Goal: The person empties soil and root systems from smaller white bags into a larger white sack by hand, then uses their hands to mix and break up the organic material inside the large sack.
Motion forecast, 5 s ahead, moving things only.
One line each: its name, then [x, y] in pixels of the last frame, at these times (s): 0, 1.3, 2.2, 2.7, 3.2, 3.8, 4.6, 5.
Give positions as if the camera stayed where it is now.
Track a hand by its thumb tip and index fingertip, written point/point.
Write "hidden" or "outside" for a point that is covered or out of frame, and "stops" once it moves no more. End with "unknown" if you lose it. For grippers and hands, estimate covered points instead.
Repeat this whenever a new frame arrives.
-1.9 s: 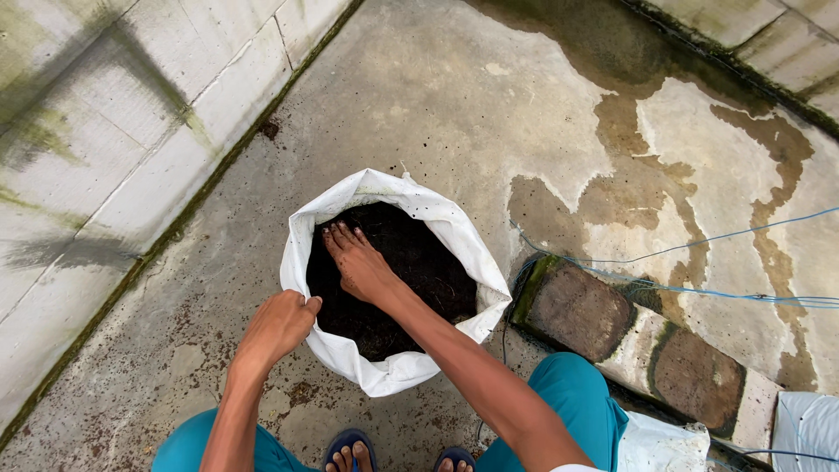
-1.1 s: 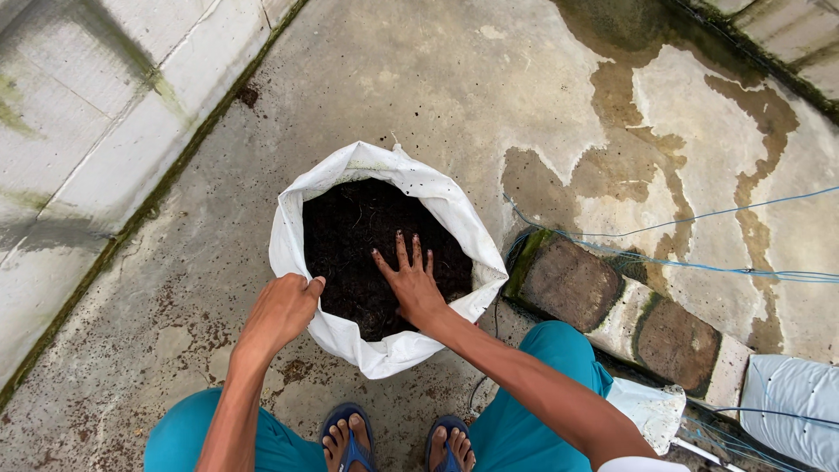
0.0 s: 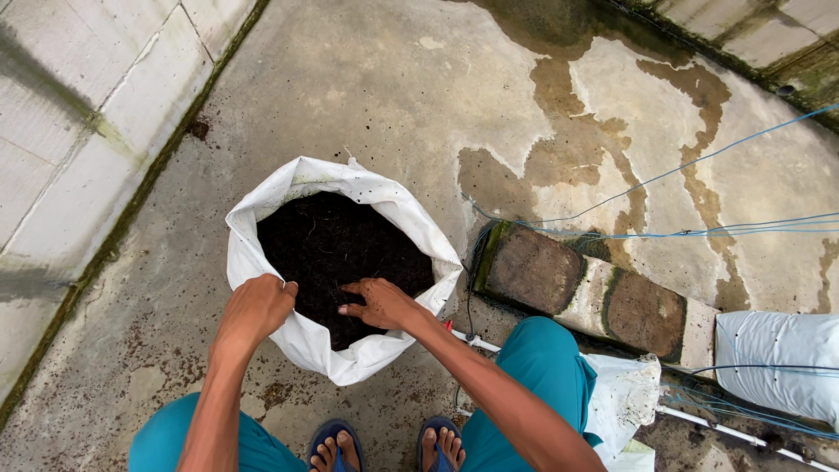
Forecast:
left hand: [288, 294]/[283, 319] [401, 227]/[363, 258] [345, 292]/[355, 291] unknown
right hand: [338, 311]/[339, 291] [412, 303]/[401, 304] outside outside outside outside outside outside

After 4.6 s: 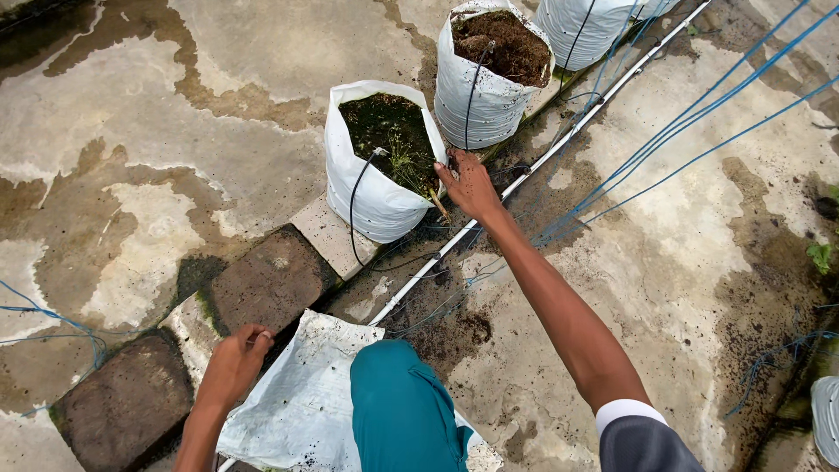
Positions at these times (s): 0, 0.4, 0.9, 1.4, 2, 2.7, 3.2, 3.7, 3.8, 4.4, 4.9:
small white plastic grow bag: [383, 160] [383, 160] [383, 160] [383, 160] [385, 160] [247, 293] [57, 411] [74, 402] [72, 404] [71, 394] [52, 407]
block of soil and roots: [389, 138] [389, 138] [389, 138] [389, 138] [385, 148] [213, 296] [5, 441] [20, 419] [18, 420] [18, 416] outside
drip stake with black tube: [379, 153] [380, 152] [369, 180] [396, 230] [418, 271] stops
left hand: [266, 340]/[275, 344] [337, 296]/[344, 297] [287, 321]/[293, 323] [347, 188]/[321, 189] [343, 187]/[344, 200] [184, 367]/[202, 390] outside outside outside outside outside
right hand: [433, 169]/[452, 155] [380, 159]/[372, 127] [377, 179]/[375, 184] [442, 200]/[459, 222] [433, 135]/[440, 161] [274, 240]/[292, 257] [101, 378]/[121, 399] [101, 384]/[95, 406] [94, 382]/[87, 400] [92, 379]/[97, 391] [48, 378]/[115, 364]

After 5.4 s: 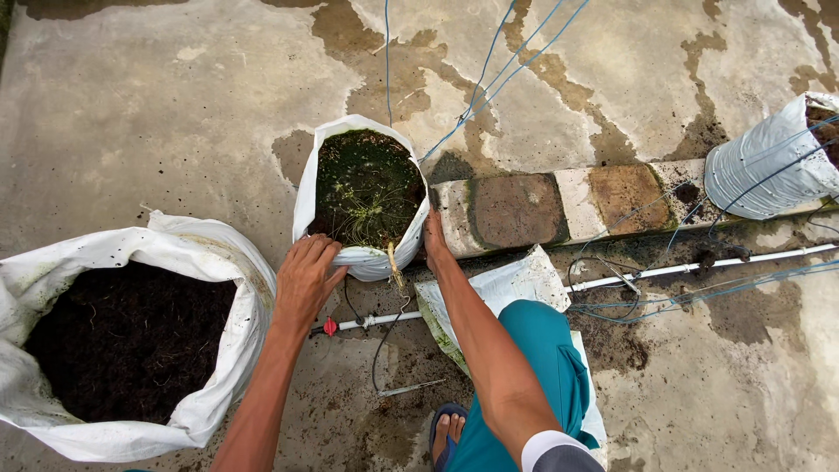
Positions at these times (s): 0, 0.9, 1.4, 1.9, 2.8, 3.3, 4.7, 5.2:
small white plastic grow bag: [362, 199] [363, 236] [384, 259] [363, 301] [176, 320] [119, 313] [48, 337] [41, 344]
block of soil and roots: [367, 190] [366, 220] [395, 238] [362, 276] hidden hidden hidden hidden
left hand: [349, 270]/[342, 253] [343, 294]/[350, 294] [376, 319]/[384, 320] [334, 385]/[339, 376] [100, 366]/[98, 374] [62, 392]/[77, 398] [23, 337]/[0, 334] outside/[7, 351]
right hand: [432, 208]/[447, 182] [438, 273]/[399, 266] [399, 289]/[373, 291] [386, 296]/[375, 295] [196, 287]/[237, 248] [153, 267]/[216, 238] [109, 324]/[131, 310] [94, 313]/[106, 325]

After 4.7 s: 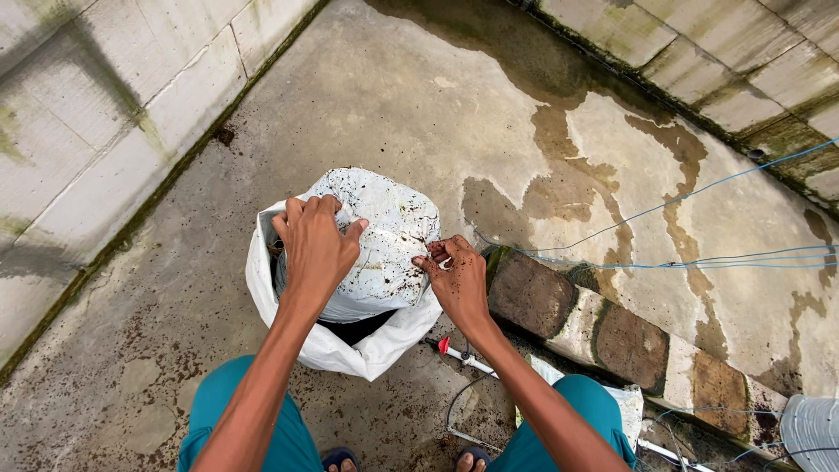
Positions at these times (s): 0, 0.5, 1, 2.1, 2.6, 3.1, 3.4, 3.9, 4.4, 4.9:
large white woven sack: [334, 308] [334, 308] [334, 308] [334, 308] [337, 322] [341, 321] [342, 316] [359, 341] [359, 341] [355, 283]
small white plastic grow bag: [367, 243] [368, 245] [377, 266] [362, 259] [348, 253] [353, 241] [363, 242] [366, 221] [391, 176] [512, 172]
left hand: [360, 234]/[342, 222] [342, 218]/[340, 236] [335, 229]/[337, 260] [250, 243]/[247, 245] [275, 262]/[251, 257] [260, 254]/[271, 261] [255, 252]/[267, 257] [312, 295]/[273, 217] [311, 265]/[290, 234] [263, 253]/[243, 246]
right hand: [417, 261]/[428, 259] [424, 249]/[428, 262] [441, 251]/[440, 261] [398, 307]/[407, 227] [398, 266]/[407, 238] [419, 234]/[437, 217] [446, 238]/[464, 219] [453, 193]/[460, 175] [473, 122]/[576, 114] [619, 159]/[616, 181]

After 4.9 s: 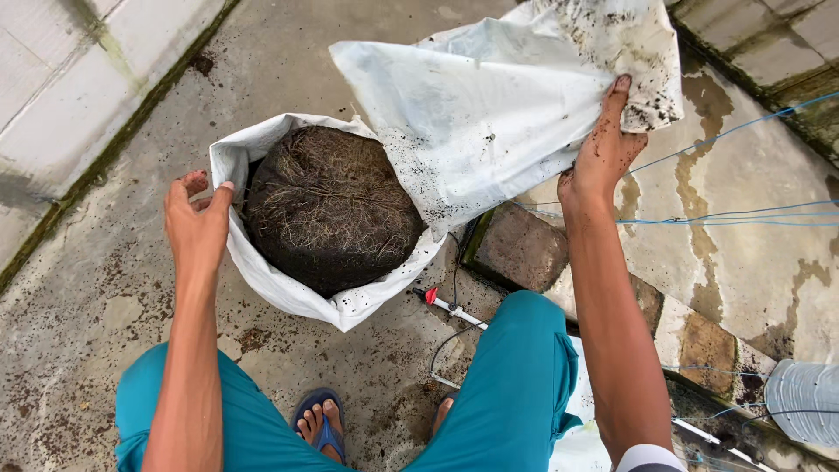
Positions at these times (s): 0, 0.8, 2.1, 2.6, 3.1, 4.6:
large white woven sack: [328, 226] [325, 209] [327, 225] [320, 224] [305, 235] [305, 244]
small white plastic grow bag: [505, 105] [568, 343] [573, 338] stops
block of soil and roots: [330, 207] [330, 207] [309, 198] [312, 197] [302, 202] [313, 202]
left hand: [227, 190]/[205, 182] [233, 186]/[227, 188] [221, 267]/[223, 299] [211, 255]/[249, 278] [203, 260]/[220, 261] [250, 312]/[249, 303]
right hand: [628, 85]/[622, 118] [657, 359]/[679, 408] [312, 280]/[279, 223] [276, 278]/[254, 256] [271, 281]/[242, 272] [313, 300]/[317, 315]

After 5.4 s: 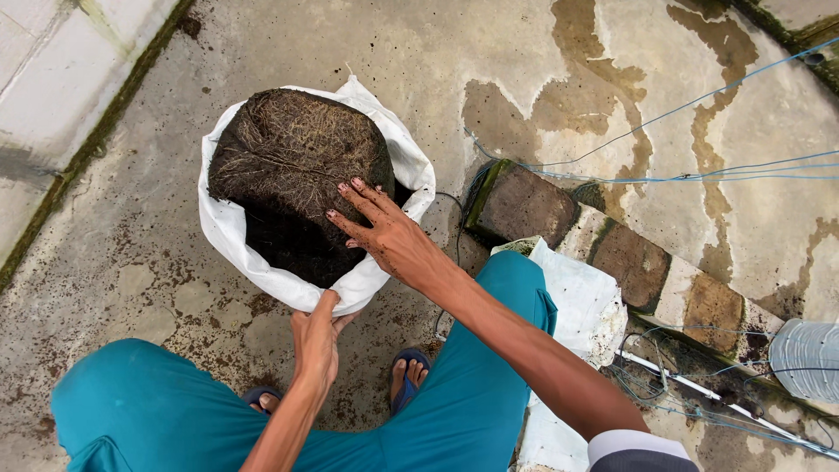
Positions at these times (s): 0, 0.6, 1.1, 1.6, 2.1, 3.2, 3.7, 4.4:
left hand: [336, 300]/[345, 292] [345, 305]/[349, 294] [339, 306]/[348, 299] [368, 299]/[375, 296] [351, 310]/[351, 321] [342, 320]/[365, 314] [342, 315]/[329, 323] [210, 171]/[217, 198]
right hand: [354, 245]/[331, 219] [354, 274]/[366, 289] [368, 266]/[382, 267] [390, 221]/[363, 191] [376, 247]/[379, 257] [321, 237]/[307, 200] [334, 289]/[349, 282] [229, 212]/[208, 164]

